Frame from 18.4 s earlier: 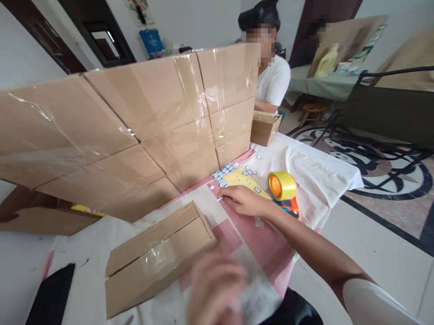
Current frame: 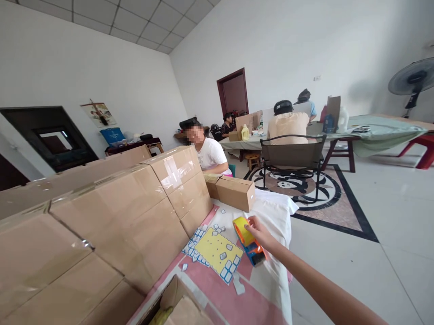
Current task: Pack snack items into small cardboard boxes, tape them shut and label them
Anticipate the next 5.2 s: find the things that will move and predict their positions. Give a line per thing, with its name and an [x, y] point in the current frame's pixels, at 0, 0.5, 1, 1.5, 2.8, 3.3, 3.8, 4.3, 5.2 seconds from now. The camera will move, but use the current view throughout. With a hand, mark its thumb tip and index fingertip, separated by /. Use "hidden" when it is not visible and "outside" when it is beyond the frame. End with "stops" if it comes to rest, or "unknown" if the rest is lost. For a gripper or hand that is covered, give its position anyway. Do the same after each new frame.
small cardboard box: [173, 311] [173, 311] [173, 311] outside outside outside outside outside outside
strip of clear tape: hidden hidden [233, 321] outside outside outside outside stops

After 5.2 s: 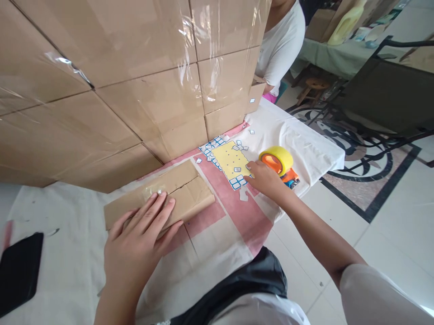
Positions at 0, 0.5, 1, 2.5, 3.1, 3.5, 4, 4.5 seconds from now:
small cardboard box: [160, 203] [165, 201] [165, 192] stops
yellow label sheet: [233, 164] [236, 162] [239, 165] [241, 164] [241, 156] [242, 159] [247, 161] [251, 163]
left hand: [176, 219]/[174, 199] [176, 218]/[173, 197] [245, 190]/[242, 186] [228, 185]/[232, 184] [229, 187]/[231, 183] [229, 187]/[230, 186] [232, 189]/[232, 188] [237, 189]/[236, 185]
right hand: [247, 177]/[249, 170] [248, 174]/[252, 166] [245, 180]/[247, 179] [240, 186]/[239, 182] [250, 180]/[255, 167] [239, 191]/[236, 184] [242, 190]/[242, 190] [245, 186]/[243, 192]

